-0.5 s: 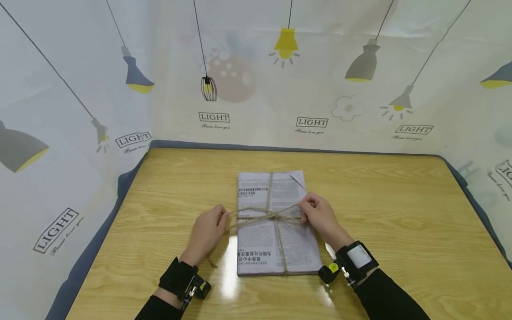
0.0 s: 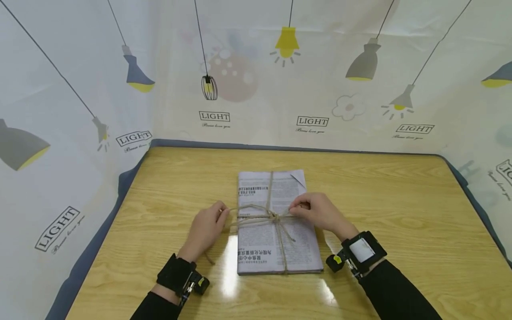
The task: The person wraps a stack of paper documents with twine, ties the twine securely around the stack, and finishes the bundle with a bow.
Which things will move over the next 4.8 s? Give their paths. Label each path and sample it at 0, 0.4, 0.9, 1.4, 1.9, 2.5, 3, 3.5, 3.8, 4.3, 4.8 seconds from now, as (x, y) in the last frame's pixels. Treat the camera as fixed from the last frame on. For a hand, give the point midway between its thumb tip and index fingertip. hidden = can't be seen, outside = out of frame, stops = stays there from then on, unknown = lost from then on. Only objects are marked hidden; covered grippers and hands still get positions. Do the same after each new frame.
left hand: (231, 210) (226, 212) (228, 209) (225, 206) (228, 202) stops

